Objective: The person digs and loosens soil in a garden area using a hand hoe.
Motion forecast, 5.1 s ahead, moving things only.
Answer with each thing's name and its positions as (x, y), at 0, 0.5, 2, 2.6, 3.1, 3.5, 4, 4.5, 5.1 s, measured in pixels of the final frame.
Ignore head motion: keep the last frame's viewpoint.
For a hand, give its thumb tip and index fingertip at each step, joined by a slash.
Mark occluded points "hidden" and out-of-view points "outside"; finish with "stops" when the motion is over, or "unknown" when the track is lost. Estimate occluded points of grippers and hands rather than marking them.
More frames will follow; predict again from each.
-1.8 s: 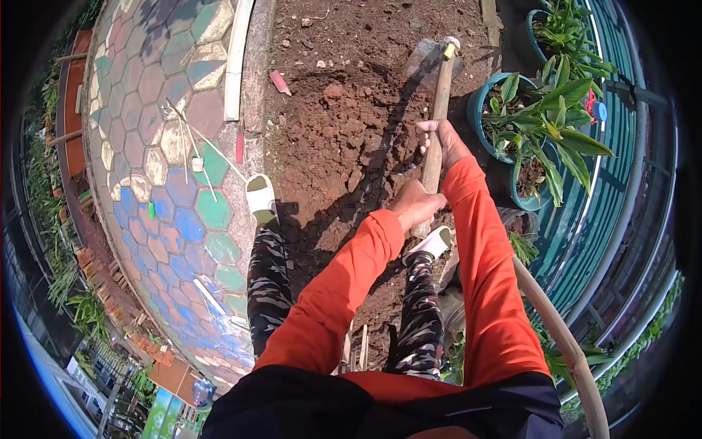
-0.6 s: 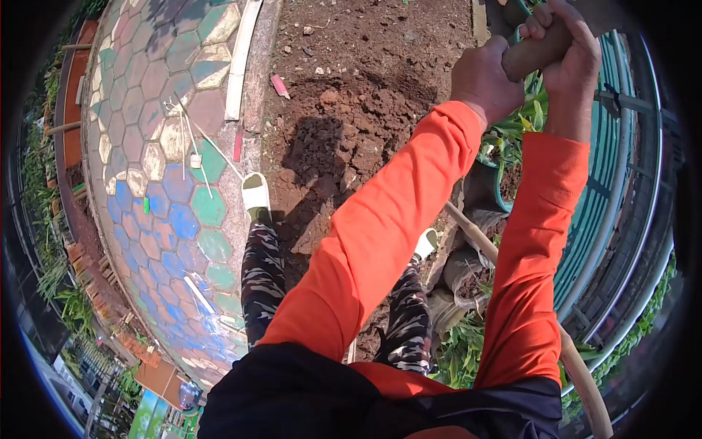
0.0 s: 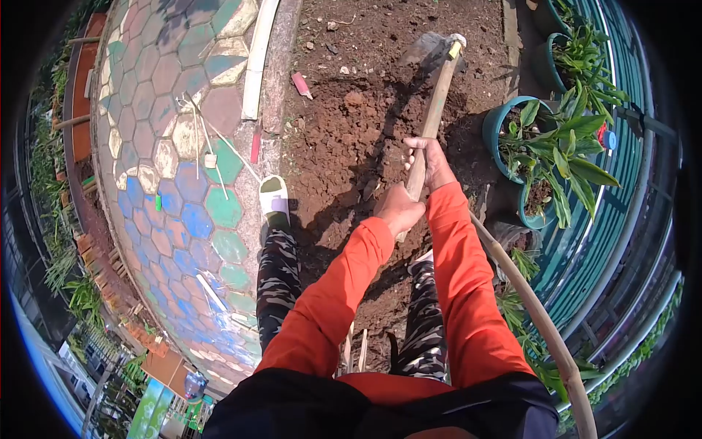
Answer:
wooden-handled metal hoe: (434, 113) (420, 159) (389, 94) (456, 160) (418, 74) (363, 152) outside (340, 101) (363, 143)
left hand: (415, 210)/(408, 206) (385, 274)/(373, 269) (386, 209)/(383, 201) (381, 276)/(373, 267) (378, 220)/(371, 212) (362, 277)/(353, 271) (391, 60)/(378, 42) (339, 210)/(338, 209) (360, 265)/(352, 258)
right hand: (408, 137)/(412, 145) (385, 207)/(391, 207) (373, 117)/(377, 122) (387, 223)/(396, 221) (369, 120)/(381, 124) (335, 215)/(345, 217) outside (318, 149)/(324, 154) (340, 204)/(344, 207)

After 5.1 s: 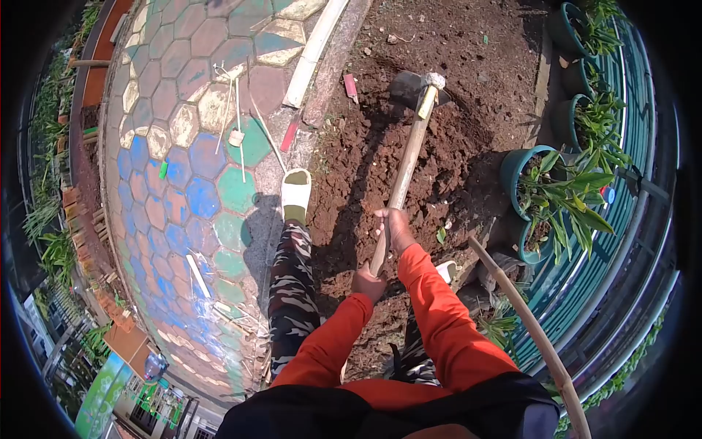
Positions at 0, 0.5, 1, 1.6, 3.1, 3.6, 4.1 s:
wooden-handled metal hoe: (410, 157) (550, 130) (491, 66) (435, 85) (514, 141) (601, 127) (510, 145)
left hand: (385, 272)/(376, 264) (440, 230)/(430, 223) (422, 157)/(414, 149) (416, 180)/(412, 175) (436, 249)/(430, 238) (533, 178)/(527, 169) (479, 217)/(471, 215)
right hand: (378, 209)/(381, 213) (459, 195)/(469, 187) (426, 104)/(426, 109) (414, 104)/(412, 106) (452, 202)/(461, 201) (558, 133)/(556, 138) (486, 160)/(483, 164)

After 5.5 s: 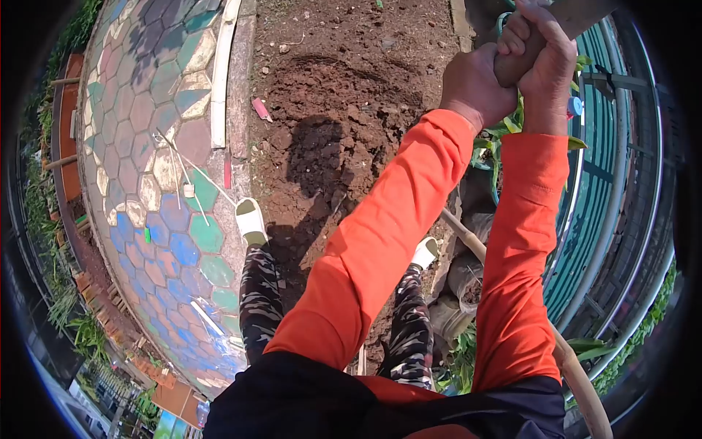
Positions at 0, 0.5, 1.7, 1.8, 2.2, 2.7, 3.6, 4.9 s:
wooden-handled metal hoe: (573, 16) (416, 103) (633, 71) (629, 65) (407, 142) (426, 102) (548, 135) (373, 142)
left hand: (503, 92)/(491, 74) (401, 196)/(400, 197) (515, 172)/(504, 145) (564, 106)/(554, 76) (388, 223)/(384, 223) (424, 187)/(412, 173) (424, 235)/(417, 220) (350, 249)/(347, 241)
right hand: (517, 22)/(516, 17) (387, 140)/(394, 147) (574, 89)/(579, 96) unknown

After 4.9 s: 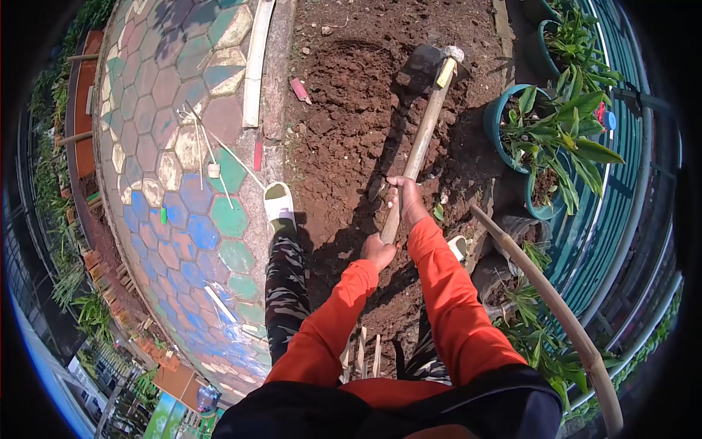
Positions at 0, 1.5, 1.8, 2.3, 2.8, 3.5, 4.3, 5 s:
wooden-handled metal hoe: (423, 134) (406, 65) (403, 93) (476, 133) hidden (467, 88) (483, 118) (477, 144)
left hand: (390, 243)/(387, 234) (407, 166)/(404, 170) (389, 211)/(382, 200) (411, 271)/(401, 261) (613, 78)/(604, 57) (453, 185)/(443, 181) (429, 245)/(419, 236) (429, 287)/(420, 267)
right hand: (391, 174)/(397, 179) (385, 102)/(392, 108) (378, 142)/(379, 144) (403, 233)/(412, 231) unknown

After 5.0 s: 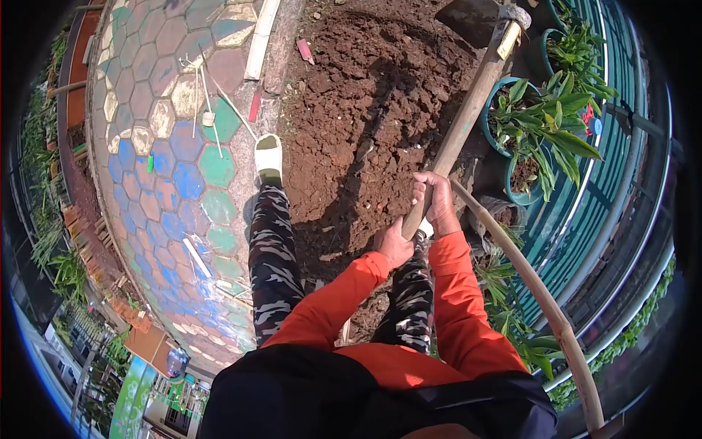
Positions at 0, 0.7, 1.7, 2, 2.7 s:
wooden-handled metal hoe: (466, 115) (452, 140) (483, 131) (422, 197) (466, 68)
left hand: (409, 240)/(402, 221) (412, 280)/(404, 266) (431, 264)/(427, 248) (384, 312)/(378, 299) (421, 188)/(417, 171)
right hand: (416, 176)/(422, 182) (409, 220)/(417, 227) (439, 191)/(447, 203) (384, 249)/(392, 257) (428, 106)/(436, 115)

